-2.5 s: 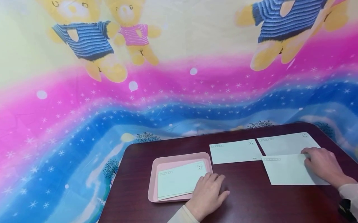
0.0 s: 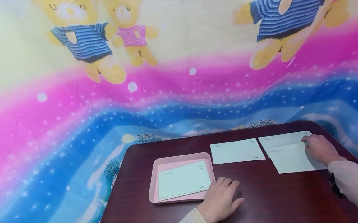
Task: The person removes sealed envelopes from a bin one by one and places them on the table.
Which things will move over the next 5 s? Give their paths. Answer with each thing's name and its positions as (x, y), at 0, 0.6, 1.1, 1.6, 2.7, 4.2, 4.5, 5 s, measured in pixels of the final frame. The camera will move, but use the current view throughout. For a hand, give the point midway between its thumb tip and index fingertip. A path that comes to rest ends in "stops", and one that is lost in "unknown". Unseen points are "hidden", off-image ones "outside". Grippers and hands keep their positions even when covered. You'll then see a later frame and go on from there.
left hand: (243, 191) (244, 192) (244, 192) (243, 190) (237, 185) (229, 184) (227, 185) (222, 185)
right hand: (308, 145) (308, 146) (306, 144) (303, 144) (282, 150) (264, 165) (261, 168) (258, 173)

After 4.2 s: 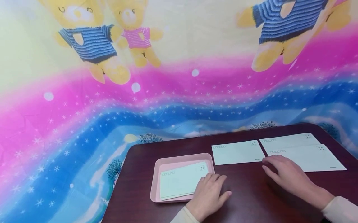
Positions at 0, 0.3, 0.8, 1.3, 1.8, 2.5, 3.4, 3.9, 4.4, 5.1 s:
left hand: (230, 185) (228, 185) (224, 185) (219, 185) (214, 185) (207, 185) (196, 186) (191, 184) (188, 183) (185, 180)
right hand: (265, 166) (263, 169) (259, 174) (254, 179) (250, 182) (240, 181) (217, 180) (207, 179) (200, 177) (195, 174)

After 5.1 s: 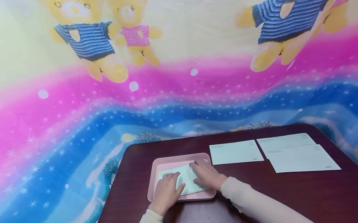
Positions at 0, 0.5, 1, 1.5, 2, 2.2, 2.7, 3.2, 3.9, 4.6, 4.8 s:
pale green envelope: (182, 180) (183, 179) (184, 178) (184, 177) (184, 172) (185, 171) (186, 168) (186, 165) (191, 162) (197, 163) (198, 163)
right hand: (193, 174) (193, 175) (193, 168) (194, 164) (194, 162) (194, 161) (196, 159) (197, 156) (202, 153) (209, 154) (210, 154)

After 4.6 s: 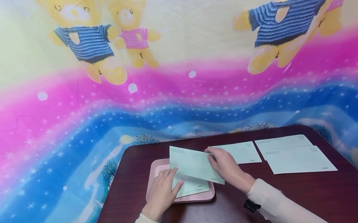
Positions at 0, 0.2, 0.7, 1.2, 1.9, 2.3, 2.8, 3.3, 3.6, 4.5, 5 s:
pale green envelope: (195, 164) (196, 164) (198, 163) (203, 163) (214, 164) (221, 165) (228, 165) (236, 164) (240, 164) (246, 168) (244, 169)
left hand: (181, 175) (181, 176) (181, 175) (184, 175) (192, 178) (194, 178) (199, 179) (203, 179) (204, 179) (210, 180) (210, 180)
right hand: (208, 155) (209, 155) (211, 154) (217, 154) (229, 154) (236, 154) (245, 155) (252, 155) (256, 155) (260, 159) (258, 159)

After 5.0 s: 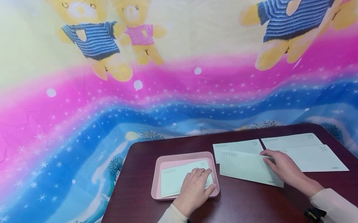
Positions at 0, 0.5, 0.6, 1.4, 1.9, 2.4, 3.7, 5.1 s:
left hand: (215, 178) (215, 178) (216, 178) (218, 177) (217, 177) (216, 177) (205, 175) (188, 174)
right hand: (264, 158) (263, 158) (263, 157) (257, 154) (254, 154) (253, 154) (233, 158) (203, 173)

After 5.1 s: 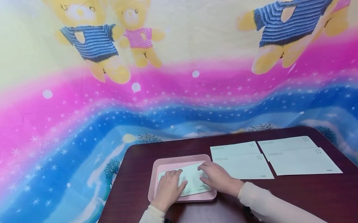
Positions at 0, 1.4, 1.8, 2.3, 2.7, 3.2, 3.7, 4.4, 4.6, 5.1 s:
pale green envelope: (183, 181) (186, 181) (186, 179) (185, 172) (186, 168) (188, 165) (193, 163) (206, 161) (209, 161) (222, 163)
left hand: (186, 177) (182, 175) (182, 175) (182, 174) (183, 171) (184, 171) (188, 171) (192, 172) (194, 172) (195, 171)
right hand: (201, 175) (198, 167) (199, 165) (199, 161) (201, 159) (203, 156) (210, 155) (226, 153) (231, 154) (245, 155)

